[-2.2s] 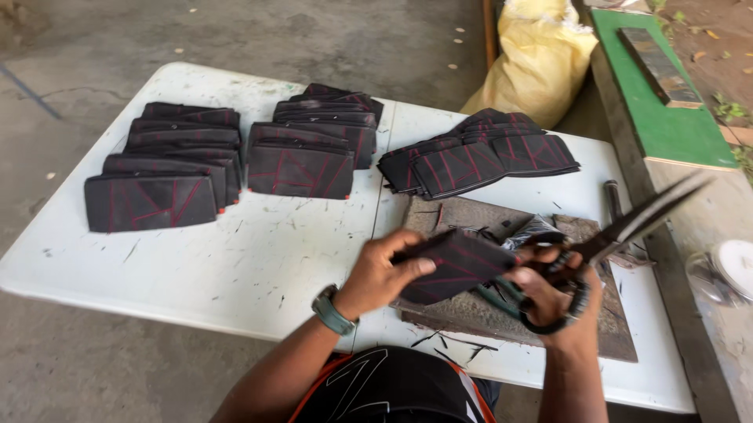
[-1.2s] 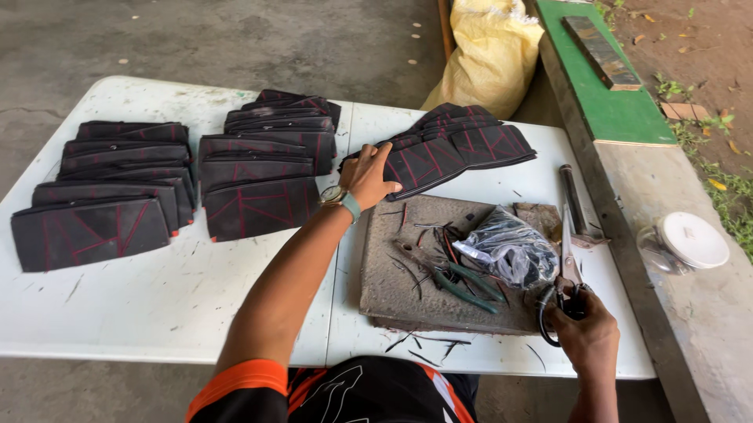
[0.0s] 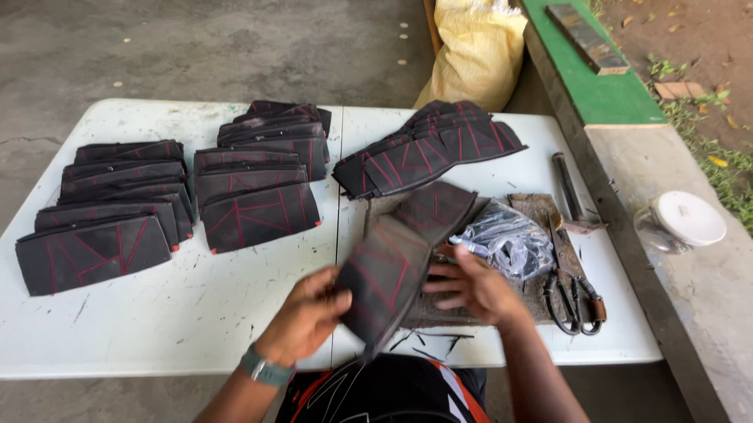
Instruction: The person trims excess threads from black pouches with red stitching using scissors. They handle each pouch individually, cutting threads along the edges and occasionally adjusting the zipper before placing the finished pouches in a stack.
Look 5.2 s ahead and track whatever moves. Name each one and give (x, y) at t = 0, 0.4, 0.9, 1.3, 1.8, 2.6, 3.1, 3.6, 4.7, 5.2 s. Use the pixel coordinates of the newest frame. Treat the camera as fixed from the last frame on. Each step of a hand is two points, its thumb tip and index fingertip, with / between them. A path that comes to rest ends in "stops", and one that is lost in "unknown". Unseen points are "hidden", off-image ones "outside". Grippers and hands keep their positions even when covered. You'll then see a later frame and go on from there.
large black-handled scissors: (564, 274) (564, 274) (564, 274) (564, 274) (564, 274) (564, 274) (564, 274) (564, 274) (562, 265) (578, 279)
black pouch with red stitching and orange lining: (400, 253) (435, 190) (378, 275) (387, 268) (369, 281) (388, 286) (398, 298) (398, 294) (387, 301) (361, 302)
left hand: (347, 300)/(360, 280) (338, 264)/(298, 201) (379, 292)/(361, 229) (364, 290)/(392, 261) (317, 229)/(303, 211) (443, 282)/(441, 274) (440, 270)/(439, 268) (428, 263)/(439, 256) (402, 279)/(406, 266) (388, 283)/(394, 271)
right hand: (461, 241)/(439, 249) (429, 186)/(421, 189) (444, 310)/(441, 285) (508, 253)/(507, 240) (518, 250)/(511, 241) (523, 246)/(524, 243) (462, 260)/(469, 253) (477, 242)/(482, 238) (576, 303)/(585, 282) (571, 300)/(599, 300)

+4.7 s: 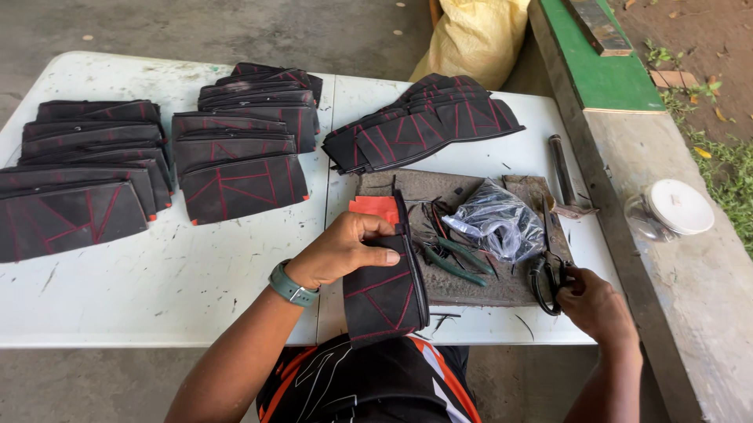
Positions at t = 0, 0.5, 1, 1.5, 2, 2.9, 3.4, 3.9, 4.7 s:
large black-handled scissors: (552, 251) (570, 266) (484, 271) (484, 271) (505, 284) (499, 306) (502, 308) (494, 307) (518, 276)
black pouch with red stitching and orange lining: (382, 282) (360, 281) (368, 295) (365, 298) (365, 247) (361, 235) (362, 236) (363, 236) (284, 228)
left hand: (395, 260)/(399, 247) (381, 263)/(387, 251) (406, 272)/(411, 265) (403, 271)/(411, 261) (387, 285)/(374, 292) (399, 269)/(376, 287) (397, 269)/(377, 286) (397, 270)/(379, 286) (184, 201)/(154, 202)
right hand: (561, 289)/(570, 269) (557, 285)/(584, 286) (503, 280)/(520, 263) (507, 276)/(524, 275) (506, 300)/(523, 288) (528, 323)/(550, 308) (529, 330)/(546, 308) (523, 334)/(541, 313) (503, 294)/(520, 300)

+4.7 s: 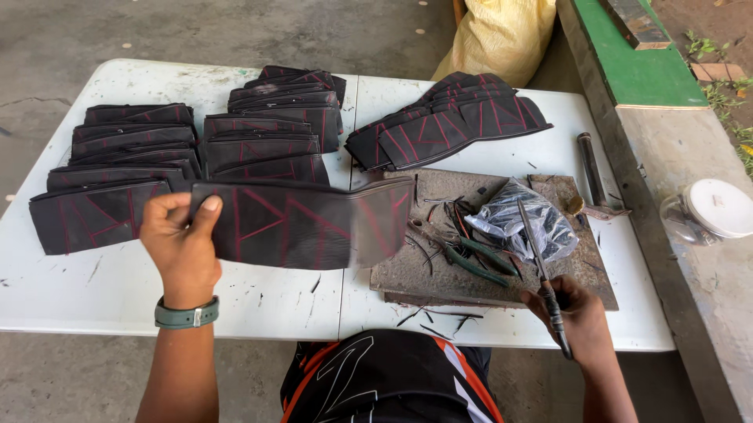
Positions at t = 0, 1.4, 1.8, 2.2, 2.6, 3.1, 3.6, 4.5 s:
large black-handled scissors: (544, 280) (552, 267) (545, 277) (511, 276) (475, 280) (459, 272) (457, 267) (537, 292)
black pouch with red stitching and orange lining: (308, 223) (275, 235) (279, 234) (331, 251) (344, 259) (337, 261) (337, 266) (315, 259)
left hand: (216, 196)/(189, 197) outside/(544, 419) (383, 210)/(365, 177) (416, 204)/(410, 171) (417, 189)/(421, 183) (430, 199)/(425, 196) (432, 205)/(424, 201) (405, 239)/(412, 238)
right hand: (527, 297)/(544, 304) (531, 284)/(544, 292) (526, 290)/(546, 297) (494, 297)/(508, 299) (468, 308)/(474, 324) (465, 296)/(456, 320) (466, 288)/(457, 313) (523, 309)/(551, 316)

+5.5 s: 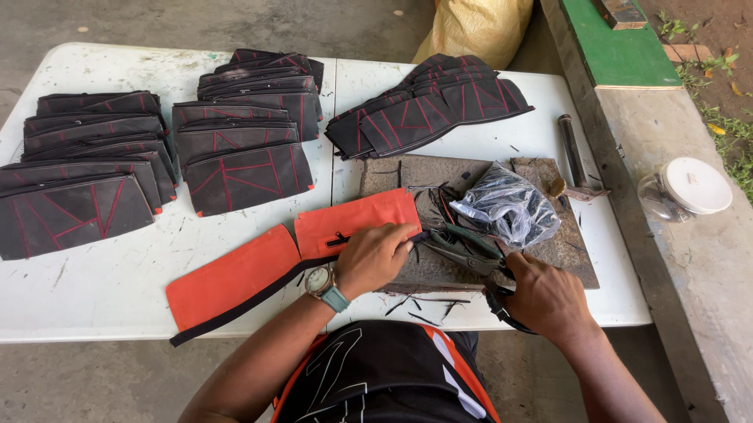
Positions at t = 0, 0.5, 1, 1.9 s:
black pouch with red stitching and orange lining: (295, 253) (294, 235) (295, 234) (306, 226)

